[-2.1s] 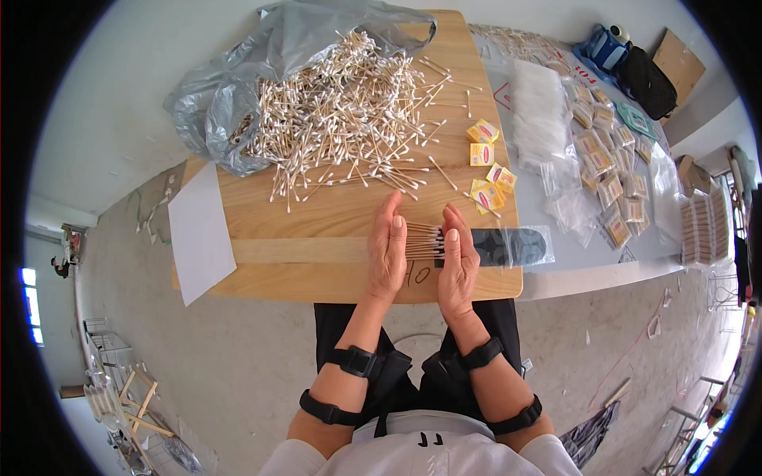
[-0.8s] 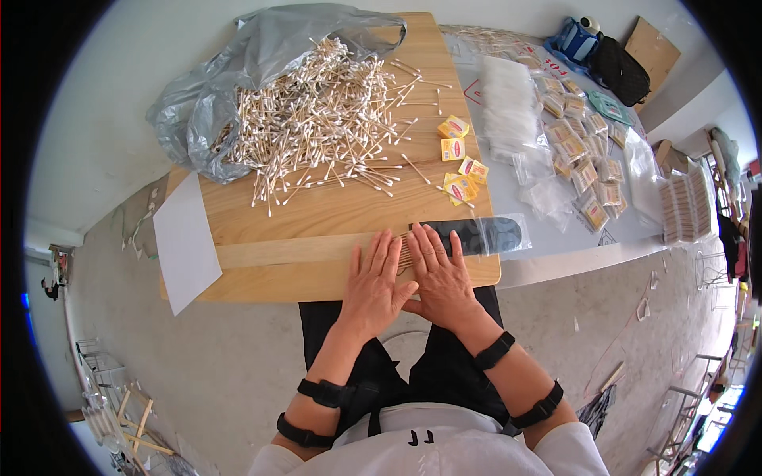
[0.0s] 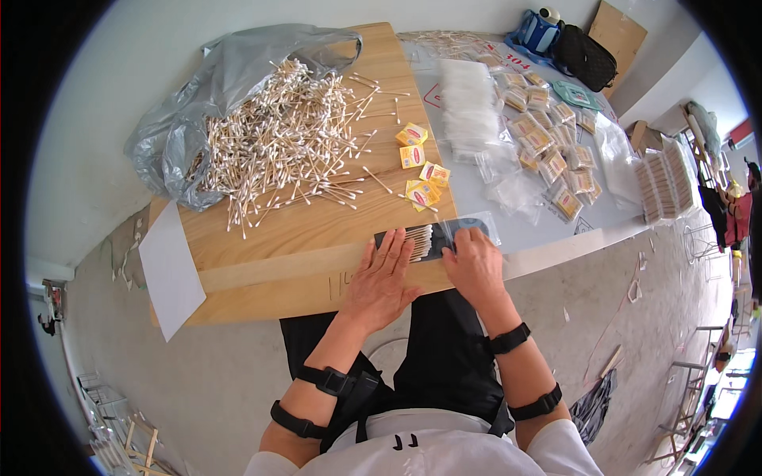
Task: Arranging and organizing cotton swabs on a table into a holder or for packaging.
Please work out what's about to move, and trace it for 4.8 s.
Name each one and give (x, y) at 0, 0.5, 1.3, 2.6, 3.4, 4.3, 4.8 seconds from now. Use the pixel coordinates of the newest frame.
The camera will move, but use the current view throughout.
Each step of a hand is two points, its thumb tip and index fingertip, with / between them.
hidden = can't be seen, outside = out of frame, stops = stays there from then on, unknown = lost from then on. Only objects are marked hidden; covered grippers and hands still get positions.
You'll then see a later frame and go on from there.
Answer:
bundle of cotton swabs: (416, 243) (443, 236) (455, 236) stops
yellow paper label: (436, 174) (436, 174) (436, 174) (433, 174) (421, 193) (430, 246) (425, 246)
left hand: (417, 290)/(408, 240) (438, 284)/(434, 236) (436, 269)/(406, 227) (404, 227)/(387, 190) (399, 195)/(395, 190) (415, 239)/(414, 243) (414, 252)/(410, 257)
right hand: (451, 251)/(459, 244) (451, 241)/(458, 246) (467, 222)/(459, 228) (445, 178)/(455, 170) (429, 192)/(430, 195) (434, 247)/(434, 256) (474, 245)/(479, 245)

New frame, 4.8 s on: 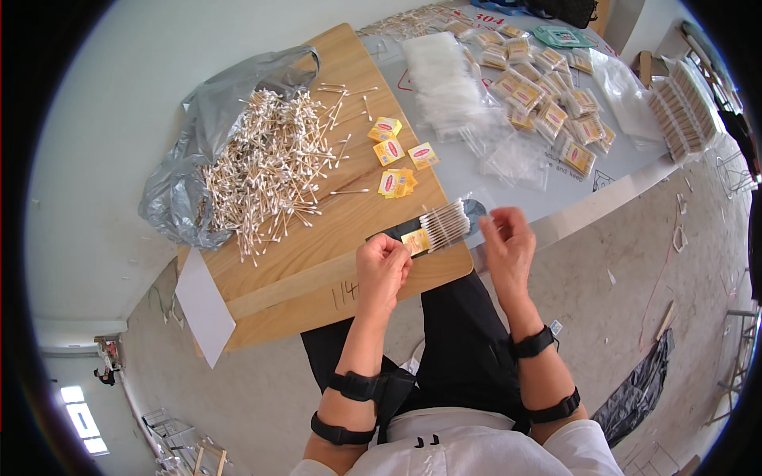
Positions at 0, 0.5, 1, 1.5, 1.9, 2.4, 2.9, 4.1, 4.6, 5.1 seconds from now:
bundle of cotton swabs: (445, 225) (449, 220) (449, 220) (452, 220) (448, 221) (446, 222) (456, 221) (440, 221) (445, 226) (416, 229)
small clear plastic bag: (458, 220) (461, 216) (463, 215) (466, 215) (466, 215) (456, 217) (463, 218) (445, 215) (453, 222) (420, 223)
yellow paper label: (416, 242) (432, 236) (437, 234) (445, 223) (442, 223) (440, 225) (450, 224) (433, 225) (441, 233) (415, 232)
left hand: (411, 248)/(407, 255) (424, 243)/(421, 251) (428, 239)/(424, 248) (430, 231)/(420, 230) (445, 251)/(409, 216) unknown
right hand: (474, 228)/(482, 226) (468, 203)/(466, 210) (463, 205)/(461, 210) (466, 207)/(464, 214) (474, 221)/(476, 227) (462, 198)/(459, 209) (464, 202)/(461, 209) (441, 200)/(454, 194) (465, 199)/(459, 210) (427, 201)/(419, 205)

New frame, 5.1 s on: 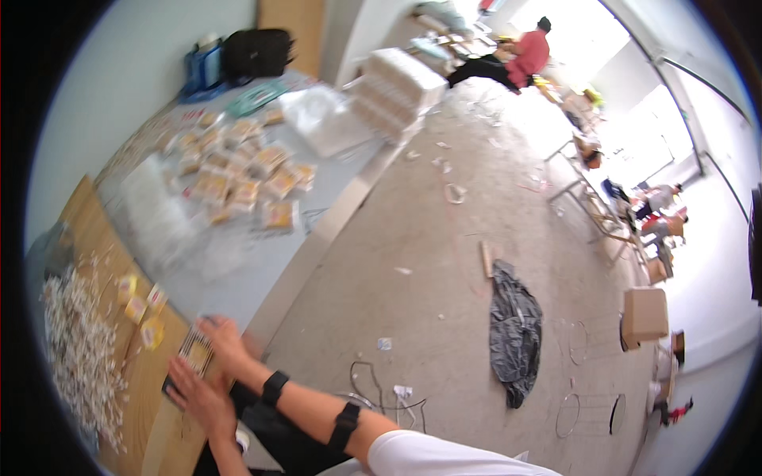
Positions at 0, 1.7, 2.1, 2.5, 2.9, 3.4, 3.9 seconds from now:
small bunch of cotton swabs: hidden (125, 370) (126, 373) (159, 376) (167, 394) (162, 405) (173, 406)
left hand: (216, 374)/(176, 357) (189, 415)/(156, 400) (129, 379)/(121, 363) (163, 378)/(161, 375) (163, 394)/(159, 382) (163, 414)/(153, 404) (179, 404)/(172, 402)
right hand: (198, 318)/(197, 324) (192, 393)/(185, 392) (184, 387)/(181, 387) (183, 374)/(177, 371) (182, 369)/(176, 368) (190, 407)/(170, 396) (185, 400)/(178, 393)

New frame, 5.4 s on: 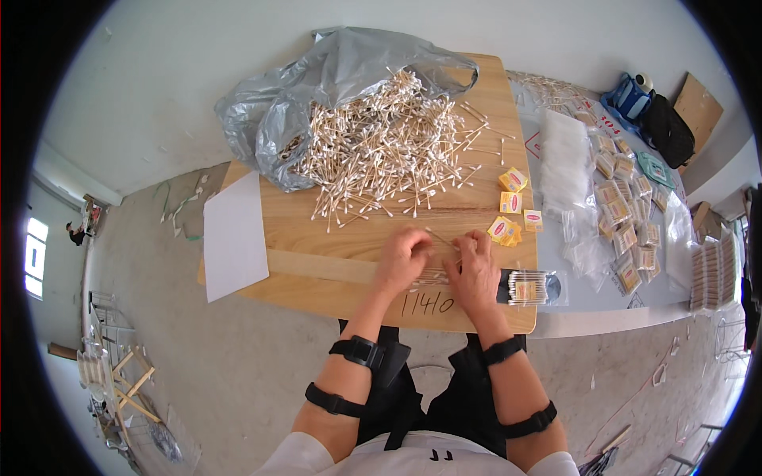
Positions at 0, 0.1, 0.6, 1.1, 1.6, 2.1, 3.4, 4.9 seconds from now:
few cotton swabs: hidden (400, 194) (404, 189) (410, 200) (416, 217) (415, 219) hidden hidden
left hand: (435, 255)/(429, 245) (425, 228)/(413, 215) (418, 201)/(406, 198) (405, 206)/(400, 206) (409, 222)/(404, 222) (405, 228)/(403, 226) (467, 289)/(460, 258) (486, 264)/(462, 230)
right hand: (452, 262)/(459, 245) (449, 270)/(455, 254) (450, 271)/(456, 258) (451, 271)/(457, 254) (433, 238)/(425, 215) (430, 238)/(427, 214) (481, 270)/(483, 267) (492, 253)/(493, 243)

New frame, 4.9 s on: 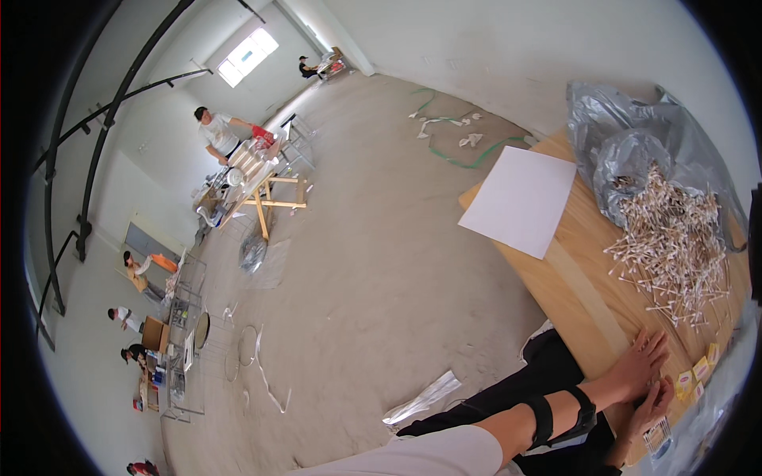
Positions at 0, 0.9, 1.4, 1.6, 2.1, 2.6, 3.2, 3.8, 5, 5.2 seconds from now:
left hand: (656, 389)/(665, 351) (659, 364)/(662, 340) (642, 393)/(657, 366) (648, 388)/(662, 362) (632, 358)/(638, 332) (599, 347)/(607, 322) (441, 353)/(442, 355) (452, 358)/(450, 366) (558, 357)/(559, 362) (558, 353)/(561, 357)
right hand: (660, 385)/(665, 378) (669, 372)/(674, 362) (677, 378)/(676, 365) (672, 372)/(677, 362) (635, 360)/(660, 342) (642, 347)/(667, 335) (641, 346)/(660, 335) (641, 346)/(660, 336) (656, 339)/(673, 329) (658, 342)/(674, 330)

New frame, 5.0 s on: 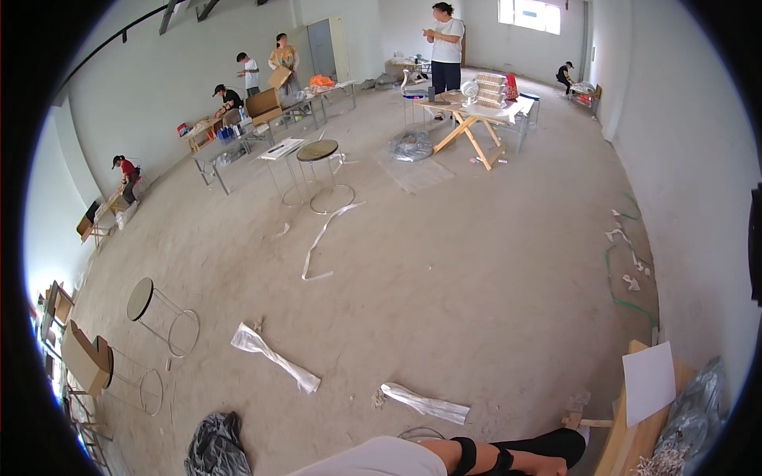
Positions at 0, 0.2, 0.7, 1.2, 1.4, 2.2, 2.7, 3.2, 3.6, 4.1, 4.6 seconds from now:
left hand: outside outside outside outside outside (562, 475)/outside (563, 475)/outside (564, 471)/(561, 475) (408, 299)/(407, 298) (344, 255)/(324, 246) (417, 315)/(418, 314)

